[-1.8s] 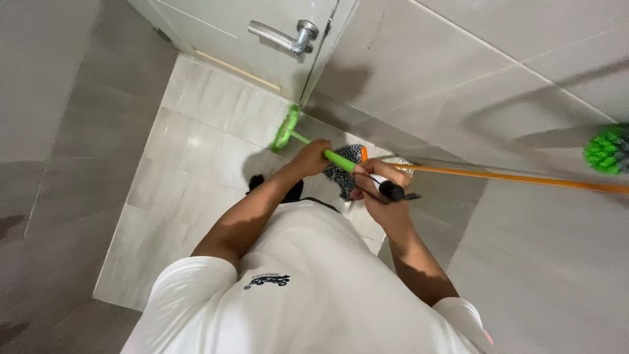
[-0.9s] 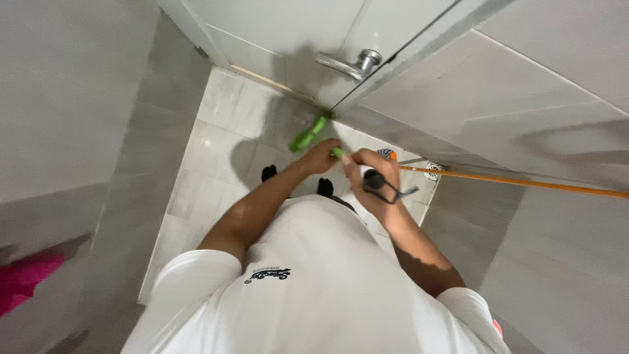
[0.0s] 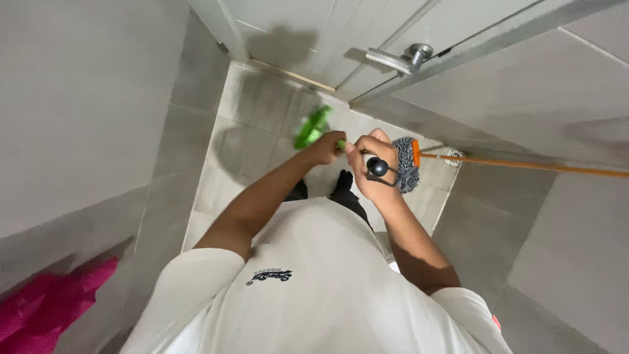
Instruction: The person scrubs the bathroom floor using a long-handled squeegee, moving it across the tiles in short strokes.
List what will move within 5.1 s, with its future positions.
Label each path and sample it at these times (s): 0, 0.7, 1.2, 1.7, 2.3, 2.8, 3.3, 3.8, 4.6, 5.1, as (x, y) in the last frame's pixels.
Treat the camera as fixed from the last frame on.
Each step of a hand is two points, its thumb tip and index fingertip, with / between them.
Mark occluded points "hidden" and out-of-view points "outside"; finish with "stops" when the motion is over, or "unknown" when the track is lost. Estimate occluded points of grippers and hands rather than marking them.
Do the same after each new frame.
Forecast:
green long-handled floor squeegee: (341, 145) (309, 146) (352, 172) (335, 171) (323, 159) (322, 162) (280, 137) (302, 125) (301, 121) (281, 147)
left hand: (341, 152)/(340, 148) (307, 144)/(305, 142) (339, 167)/(339, 161) (330, 163)/(330, 159) (312, 151)/(313, 149) (329, 170)/(325, 160) (280, 135)/(280, 125) (315, 155)/(313, 151) (322, 151)/(320, 148) (283, 143)/(281, 133)
right hand: (346, 144)/(356, 157) (328, 160)/(335, 167) (387, 202)/(400, 212) (353, 197)/(359, 203) (362, 193)/(371, 200) (323, 175)/(339, 189) (303, 153)/(314, 166) (284, 147)/(298, 164) (288, 141)/(297, 156) (310, 164)/(315, 179)

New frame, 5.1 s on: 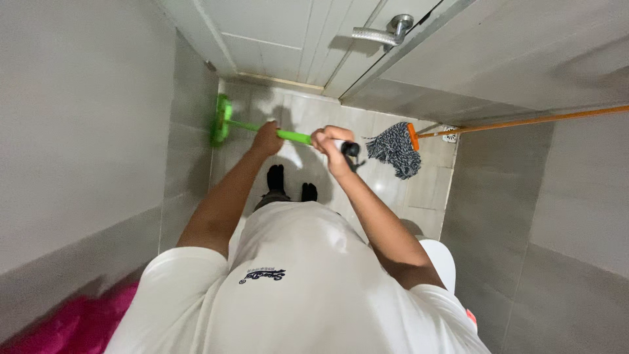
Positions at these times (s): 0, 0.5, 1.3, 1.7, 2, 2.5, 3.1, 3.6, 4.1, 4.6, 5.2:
green long-handled floor squeegee: (286, 135) (333, 151) (331, 178) (334, 183) (282, 181) (307, 183) (280, 203) (287, 209) (294, 230) (300, 233) (313, 247)
left hand: (285, 136)/(281, 127) (355, 162)/(354, 158) (333, 176)/(331, 170) (324, 179)/(324, 174) (282, 174)/(280, 169) (328, 201)/(327, 193) (294, 195)/(292, 189) (290, 198)/(288, 193) (313, 221)/(308, 214) (292, 216)/(292, 213) (316, 231)/(315, 225)
right hand: (320, 135)/(327, 150) (359, 167)/(368, 180) (349, 188)/(355, 199) (367, 203)/(368, 215) (312, 196)/(321, 207) (302, 219)/(303, 221) (280, 222)/(288, 231) (308, 236)/(318, 250) (293, 254)/(301, 261) (335, 273)/(343, 282) (326, 283)/(330, 290)

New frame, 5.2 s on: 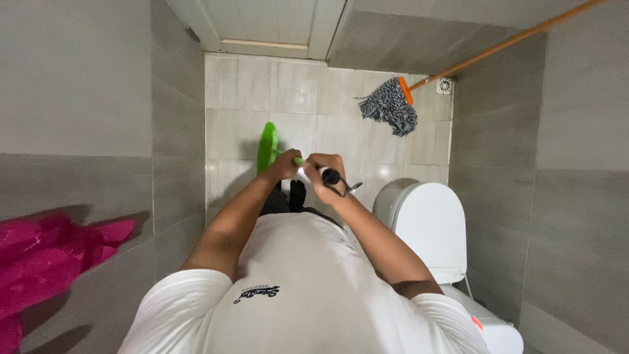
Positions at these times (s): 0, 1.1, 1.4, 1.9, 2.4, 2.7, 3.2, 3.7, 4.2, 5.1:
green long-handled floor squeegee: (298, 161) (272, 157) (275, 179) (252, 191) (258, 202) (233, 201) (267, 209) (244, 215) (282, 218) (281, 246)
left hand: (305, 163)/(303, 159) (297, 186)/(299, 171) (284, 177)/(281, 176) (267, 188)/(265, 188) (276, 197)/(272, 196) (246, 195)/(244, 192) (286, 210)/(280, 209) (252, 205)/(247, 204) (308, 227)/(305, 221) (289, 232)/(285, 231)
right hand: (305, 167)/(311, 177) (255, 185)/(259, 188) (274, 194)/(286, 204) (241, 203)/(253, 212) (237, 226)/(255, 237) (232, 212)/(245, 224) (226, 241)/(232, 248) (257, 233)/(268, 240) (277, 258)/(292, 269) (284, 270)/(297, 276)

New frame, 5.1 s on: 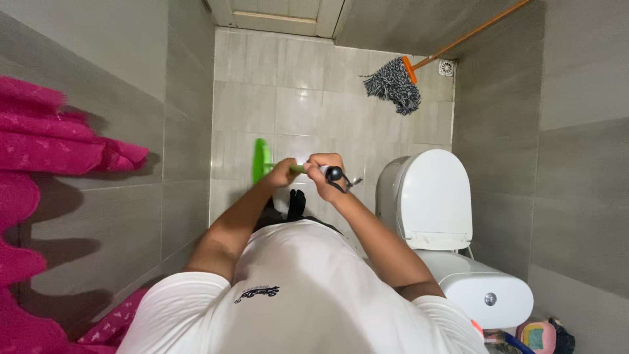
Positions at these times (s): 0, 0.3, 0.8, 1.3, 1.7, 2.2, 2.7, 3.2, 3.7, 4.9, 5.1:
green long-handled floor squeegee: (297, 168) (297, 159) (259, 174) (259, 184) (271, 174) (253, 199) (300, 210) (328, 224) (283, 230) (271, 223) (269, 212)
left hand: (302, 170)/(298, 169) (321, 177)/(324, 177) (264, 177)/(260, 174) (281, 185)/(277, 187) (294, 198)/(295, 193) (257, 197)/(253, 193) (310, 206)/(307, 205) (323, 217)/(320, 212) (278, 222)/(276, 220) (269, 212)/(265, 207) (277, 207)/(272, 201)
right hand: (306, 166)/(318, 175) (305, 172)/(318, 184) (278, 173)/(295, 187) (247, 191)/(262, 203) (259, 205)/(272, 213) (268, 205)/(275, 215) (301, 227)/(313, 236) (351, 249)/(365, 259) (306, 240)/(315, 249) (296, 248)/(302, 254) (275, 232)/(286, 239)

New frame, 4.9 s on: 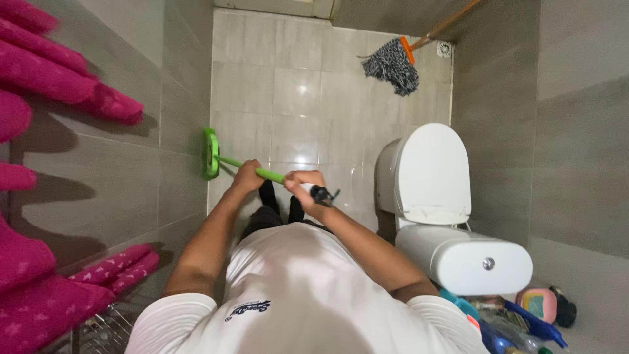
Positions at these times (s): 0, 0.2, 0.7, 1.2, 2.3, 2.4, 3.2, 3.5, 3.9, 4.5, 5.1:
green long-handled floor squeegee: (265, 174) (264, 164) (291, 127) (263, 117) (271, 95) (273, 93) (283, 68) (306, 53) (287, 43) (321, 45) (318, 12)
left hand: (265, 174)/(261, 169) (274, 169)/(269, 163) (306, 161)/(304, 155) (270, 130)/(266, 126) (290, 113)/(286, 112) (285, 108)/(280, 108) (301, 93)/(296, 87) (316, 87)/(314, 83) (282, 71)/(276, 62) (325, 77)/(322, 73) (305, 44)/(303, 41)
right hand: (288, 182)/(294, 191) (267, 168)/(279, 178) (265, 143)/(280, 153) (268, 99)/(279, 108) (238, 84)/(254, 96) (256, 66)/(269, 80) (277, 50)/(281, 56) (285, 29)/(288, 38) (316, 4)/(324, 21) (331, 0)/(335, 15) outside

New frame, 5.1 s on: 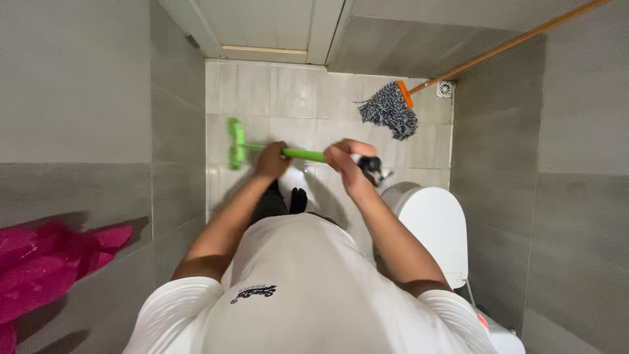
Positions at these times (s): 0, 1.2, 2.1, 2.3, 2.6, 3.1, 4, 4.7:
green long-handled floor squeegee: (300, 153) (297, 114) (275, 124) (285, 102) (293, 120) (248, 120) (280, 114) (260, 107)
left hand: (290, 157)/(288, 152) (315, 151)/(312, 145) (284, 134)/(283, 133) (304, 136)/(299, 137) (308, 141)/(303, 137) (250, 129)/(248, 127) (289, 129)/(290, 126) (275, 121)/(273, 118)
right hand: (333, 152)/(335, 164) (270, 122)/(277, 130) (269, 105)/(276, 119) (256, 103)/(260, 110) (267, 108)/(278, 125) (260, 103)/(267, 119) (267, 100)/(277, 117) (246, 91)/(255, 105)

